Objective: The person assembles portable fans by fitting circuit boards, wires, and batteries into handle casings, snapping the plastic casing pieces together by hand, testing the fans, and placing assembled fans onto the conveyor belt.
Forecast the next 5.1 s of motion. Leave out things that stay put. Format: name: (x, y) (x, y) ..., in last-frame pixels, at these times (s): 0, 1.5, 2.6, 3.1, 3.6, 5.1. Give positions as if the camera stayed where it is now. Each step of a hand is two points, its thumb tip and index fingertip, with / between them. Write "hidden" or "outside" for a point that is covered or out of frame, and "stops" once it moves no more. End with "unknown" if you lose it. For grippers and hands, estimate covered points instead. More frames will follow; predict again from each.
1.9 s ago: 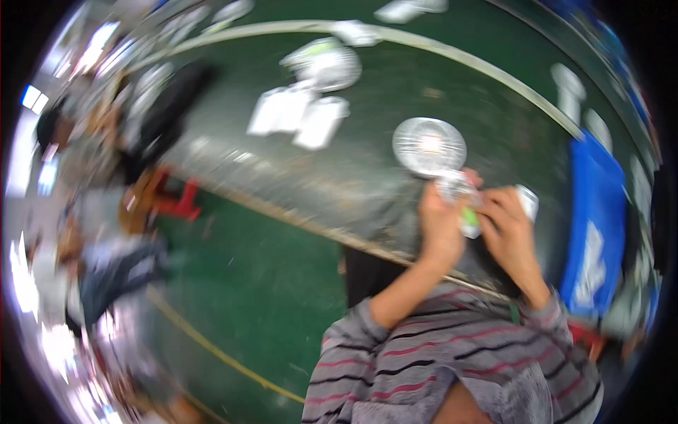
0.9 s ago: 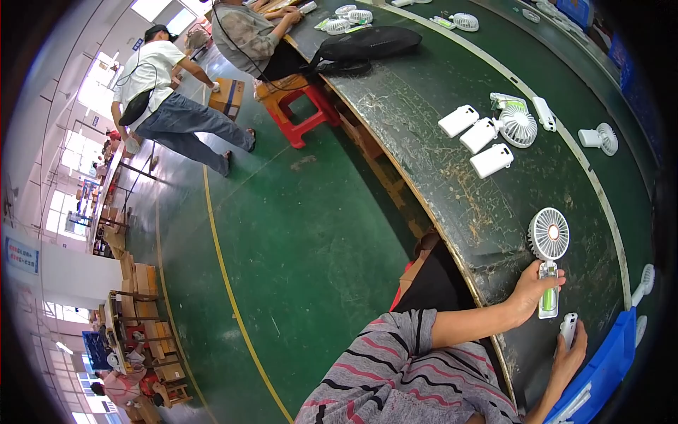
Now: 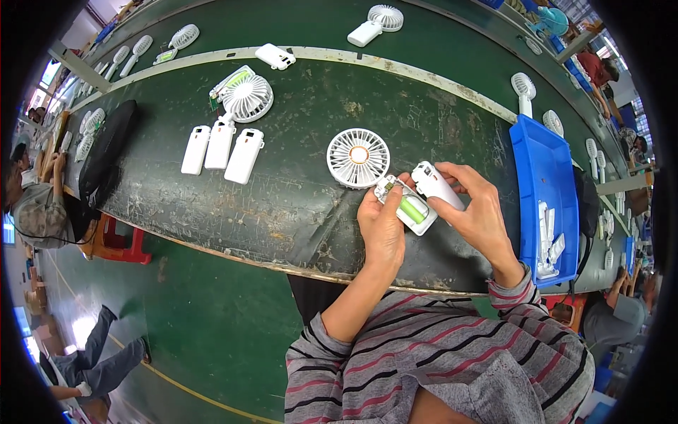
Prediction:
white handheld fan with orange center ring: (375, 176) (299, 202) (302, 181) (313, 175) (317, 174) (332, 155)
white plastic fan handle cover: (436, 187) (340, 209) (335, 187) (341, 181) (347, 179) (361, 162)
left hand: (398, 186)/(396, 175) (335, 184)/(328, 174) (335, 164)/(328, 160) (340, 161)/(335, 159) (348, 162)/(339, 159) (355, 156)/(353, 152)
right hand: (439, 200)/(444, 167) (323, 245)/(317, 215) (327, 223)/(334, 202) (335, 214)/(348, 196) (340, 207)/(337, 187) (370, 175)/(363, 143)

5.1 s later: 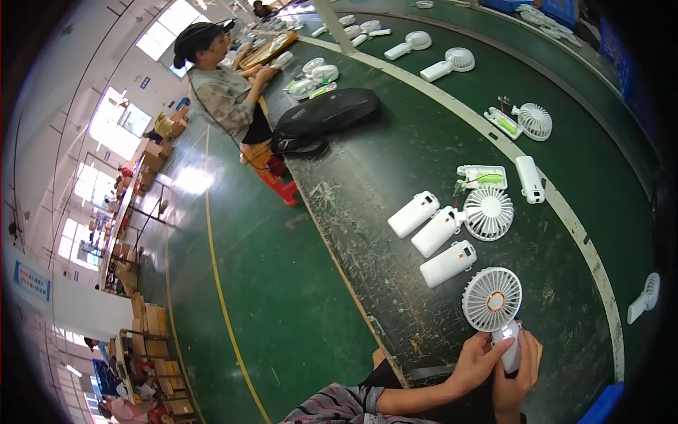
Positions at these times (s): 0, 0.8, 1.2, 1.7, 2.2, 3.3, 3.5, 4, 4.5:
white handheld fan with orange center ring: (498, 317) (503, 301) (493, 315) (493, 320) (497, 317) (493, 317) (499, 316) (488, 328) (492, 328)
white plastic fan handle cover: (509, 347) (516, 330) (508, 340) (508, 345) (510, 342) (506, 342) (510, 342) (499, 349) (502, 349)
left hand: (509, 338)/(512, 326) (522, 310)/(516, 298) (515, 316)/(508, 303) (514, 320)/(514, 316) (517, 318)/(510, 309) (512, 324)/(513, 323) (511, 326)/(514, 323) (500, 332)/(505, 327) (502, 333)/(506, 332)
right hand: (504, 354)/(523, 332) (495, 348)/(513, 328) (481, 364)/(502, 338) (483, 369)/(504, 342) (486, 367)/(502, 343) (496, 362)/(511, 340) (503, 360)/(515, 341) (494, 373)/(511, 356) (496, 373)/(510, 355)

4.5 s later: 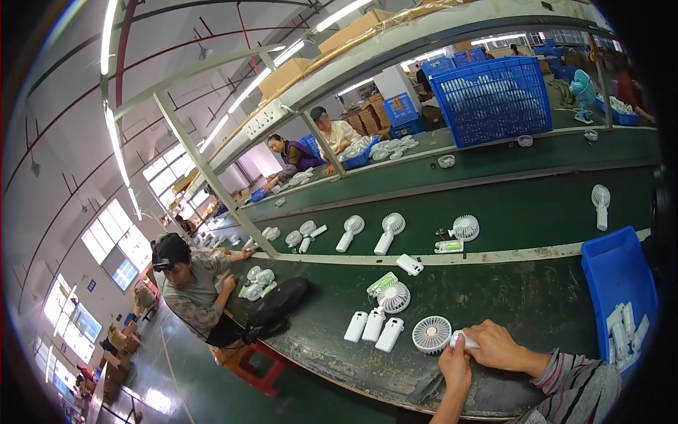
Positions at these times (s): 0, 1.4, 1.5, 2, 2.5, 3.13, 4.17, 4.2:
white handheld fan with orange center ring: (444, 337) (449, 322) (451, 320) (456, 318) (454, 325) (465, 336) (468, 342) (465, 343)
white plastic fan handle cover: (464, 340) (465, 324) (468, 324) (474, 321) (473, 329) (486, 342) (503, 326) (505, 324)
left hand: (457, 336)/(462, 335) (471, 319)/(470, 320) (471, 318)/(471, 318) (477, 318)/(472, 313) (475, 325)/(472, 323) (479, 337)/(481, 331) (483, 349)/(483, 339) (480, 350)/(482, 340)
right hand: (470, 349)/(467, 336) (468, 336)/(473, 323) (467, 339)/(473, 325) (488, 337)/(479, 326) (473, 346)/(478, 347) (490, 355)/(494, 331) (506, 339)/(510, 321) (509, 338)/(513, 319)

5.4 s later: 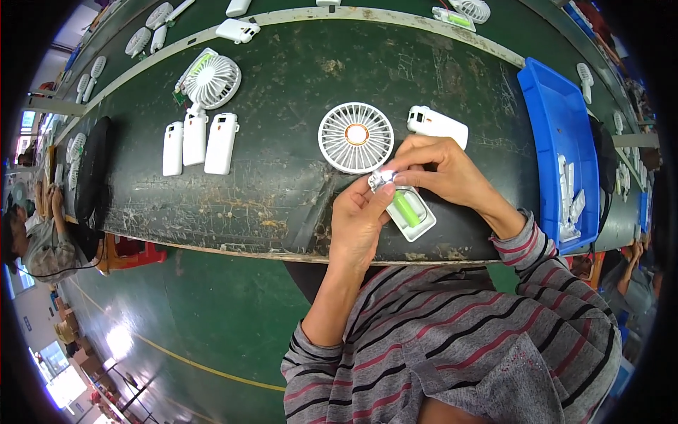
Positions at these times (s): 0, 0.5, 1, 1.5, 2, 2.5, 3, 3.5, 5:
white handheld fan with orange center ring: (374, 165) (375, 161) (366, 143) (366, 142) (378, 145) (397, 154) (401, 152) (396, 159) (369, 9)
white plastic fan handle cover: (438, 127) (438, 127) (456, 138) (414, 156) (425, 163) (437, 164) (441, 163) (437, 173) (367, 55)
left hand: (389, 182)/(395, 171) (390, 182)/(397, 172) (376, 150)/(390, 142) (393, 144)/(399, 135) (419, 152)/(408, 136) (436, 157)/(428, 145) (438, 156)/(432, 143) (435, 163)/(430, 149) (341, 167)/(330, 146)
right hand: (399, 179)/(389, 169) (406, 179)/(397, 166) (460, 158)/(461, 123) (427, 175)/(415, 140) (434, 182)/(435, 143) (451, 186)/(445, 150) (452, 183)/(448, 144) (446, 191)/(458, 171) (362, 59)/(371, 85)

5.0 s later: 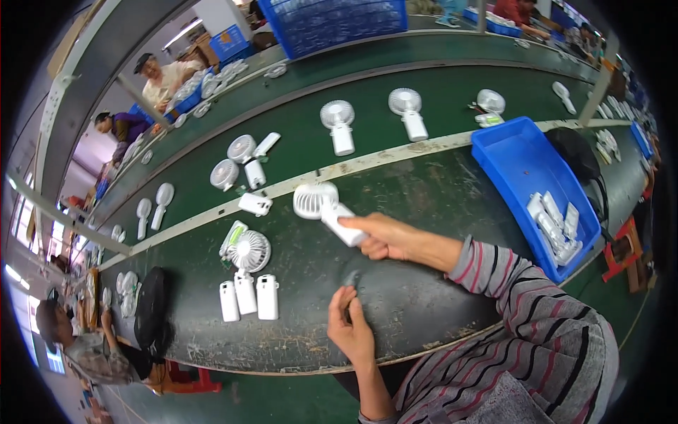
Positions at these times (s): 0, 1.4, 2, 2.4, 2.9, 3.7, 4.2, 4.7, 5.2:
white handheld fan with orange center ring: (328, 211) (348, 129) stops
white plastic fan handle cover: (344, 225) hidden (379, 133) stops
left hand: (357, 299)/(345, 286) (356, 282)/(355, 280) (354, 287)/(351, 284) (363, 287)/(357, 282) (361, 288)/(358, 284) (358, 290)/(354, 286) (182, 323)/(168, 327) (184, 317)/(177, 312) (255, 341)/(239, 335)
right hand: (347, 218)/(359, 235) (303, 197)/(295, 195) (305, 216)/(296, 214) (310, 219)/(304, 215) (312, 226)/(305, 222) (312, 225)/(305, 222) (314, 222)/(309, 219) (319, 220)/(315, 218) (310, 226)/(305, 224)

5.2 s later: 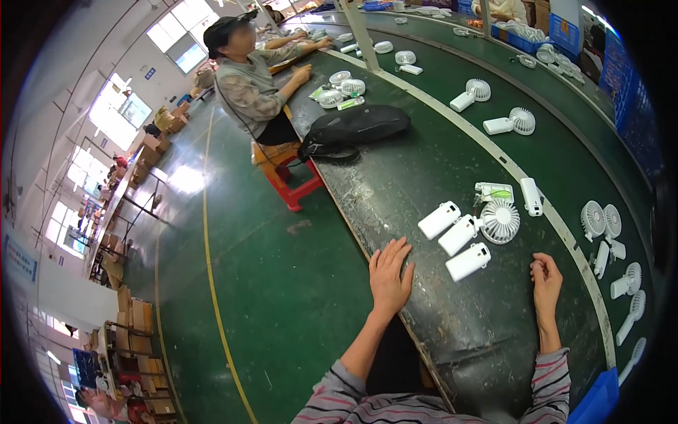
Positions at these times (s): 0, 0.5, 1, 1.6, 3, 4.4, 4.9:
left hand: (413, 263)/(410, 246) (410, 259)/(407, 245) (363, 225)/(339, 212) (379, 370)/(383, 361) (427, 210)/(425, 206) (531, 286)/(537, 266) (527, 300)/(529, 283)
right hand: (537, 265)/(536, 258) (534, 260)/(533, 254) (535, 261)/(534, 255) (535, 264)/(533, 259) (599, 208)/(597, 206) (633, 307)/(636, 302) (631, 303)/(642, 294)

